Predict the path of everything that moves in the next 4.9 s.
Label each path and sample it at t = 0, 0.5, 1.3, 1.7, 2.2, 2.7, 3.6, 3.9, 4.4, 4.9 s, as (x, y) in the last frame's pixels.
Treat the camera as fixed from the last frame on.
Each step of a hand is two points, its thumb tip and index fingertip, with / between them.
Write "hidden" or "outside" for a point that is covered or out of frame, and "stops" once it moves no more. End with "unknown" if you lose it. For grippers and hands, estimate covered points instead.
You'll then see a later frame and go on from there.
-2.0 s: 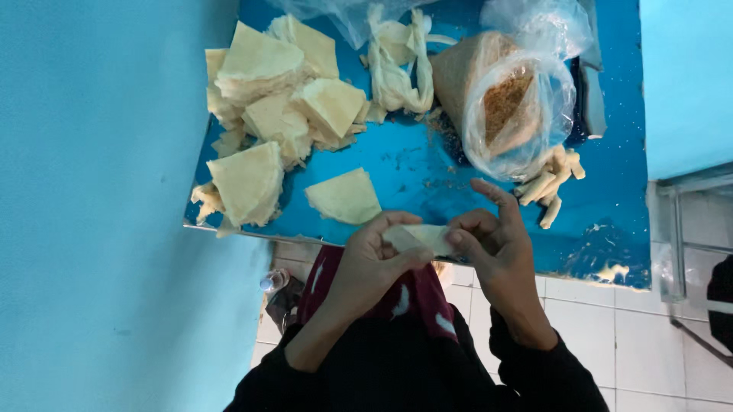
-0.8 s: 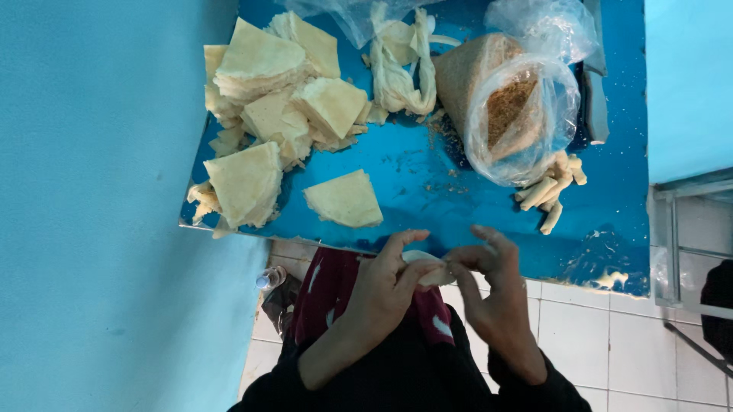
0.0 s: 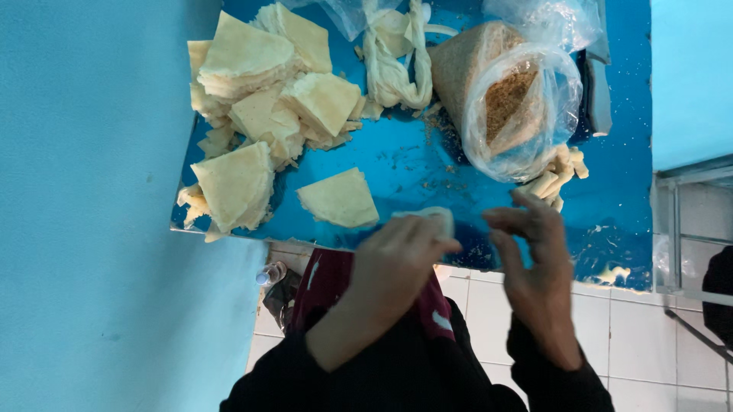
thin spring roll wrapper: (428, 222) (438, 240) (432, 240) (443, 234) (431, 234) stops
small torn wrapper scrap: hidden hidden hidden hidden hidden hidden (415, 120) (434, 170) (427, 179) (429, 175)
left hand: (461, 251)/(441, 217) (415, 277)/(402, 247) (417, 270)/(413, 251) (437, 241)/(430, 230) (423, 257)/(424, 242) (422, 264)/(428, 246) (437, 252)/(449, 236) (438, 190)/(403, 142) (429, 187)/(423, 167) (416, 182)/(416, 181)
right hand: (497, 236)/(521, 199) (610, 328)/(602, 299) (440, 280)/(443, 250) (474, 230)/(487, 185) (514, 239)/(472, 207) (490, 216)/(459, 187) (436, 99)/(443, 54) (436, 148)/(437, 87) (447, 163)/(450, 101) (447, 156)/(440, 104)

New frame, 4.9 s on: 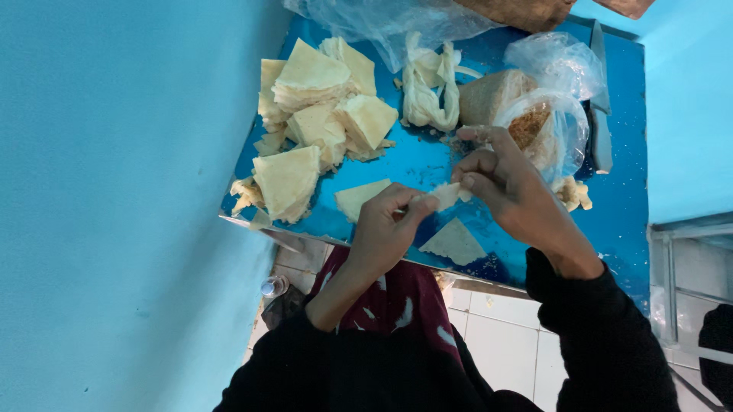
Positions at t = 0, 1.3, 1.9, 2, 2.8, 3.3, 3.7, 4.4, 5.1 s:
small torn wrapper scrap: (448, 195) (432, 248) (448, 252) stops
left hand: (434, 202)/(432, 202) (395, 160)/(404, 136) (424, 280)/(431, 263) (421, 279)/(429, 263) (420, 276)/(428, 261) (418, 276)/(431, 261) (419, 276)/(433, 263) (418, 274)/(435, 258) (417, 273)/(434, 255)
right hand: (465, 180)/(462, 134) (430, 252)/(443, 194) (461, 259)/(474, 206) (458, 268)/(469, 216) (478, 272)/(469, 225) (464, 279)/(460, 230) (513, 271)/(508, 225) (544, 150)/(560, 118) (494, 152)/(512, 114)

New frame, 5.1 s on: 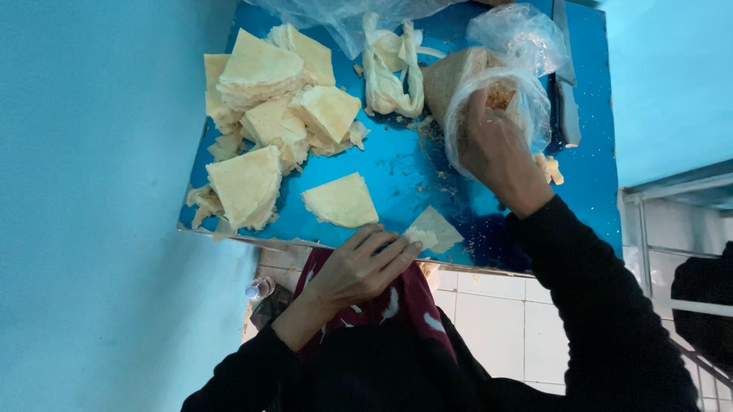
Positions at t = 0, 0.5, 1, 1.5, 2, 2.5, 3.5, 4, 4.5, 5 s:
thin spring roll wrapper: (433, 230) (433, 230) (433, 230) (439, 228) (436, 223) (438, 215) (435, 217) (439, 214) (454, 205) (472, 195)
left hand: (399, 263)/(415, 243) (407, 245)/(396, 238) (407, 244)/(397, 242) (406, 243)/(407, 235) (407, 266)/(424, 241) (412, 246)/(420, 232) (417, 223)/(414, 212) (407, 253)/(410, 239) (428, 241)/(424, 197) (339, 213)/(325, 176)
right hand: (466, 133)/(481, 93) (460, 203)/(476, 181) (449, 249)/(438, 228) (463, 243)/(458, 211) (453, 250)/(455, 214) (438, 247)/(430, 210) (437, 231)/(435, 181) (441, 236)/(437, 203) (445, 249)/(433, 210) (456, 219)/(482, 180)

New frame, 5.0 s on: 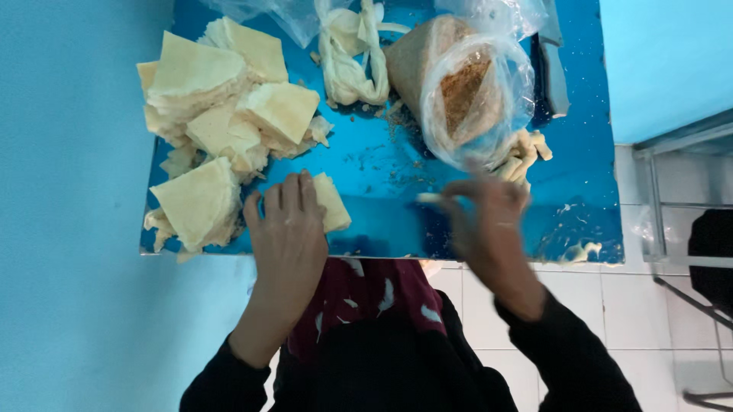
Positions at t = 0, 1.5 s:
small stack of wedge-shaped wrappers: (323, 205) (447, 260)
left hand: (323, 209)/(303, 173) (270, 291)/(272, 275)
right hand: (445, 204)/(467, 161) (471, 251)/(425, 201)

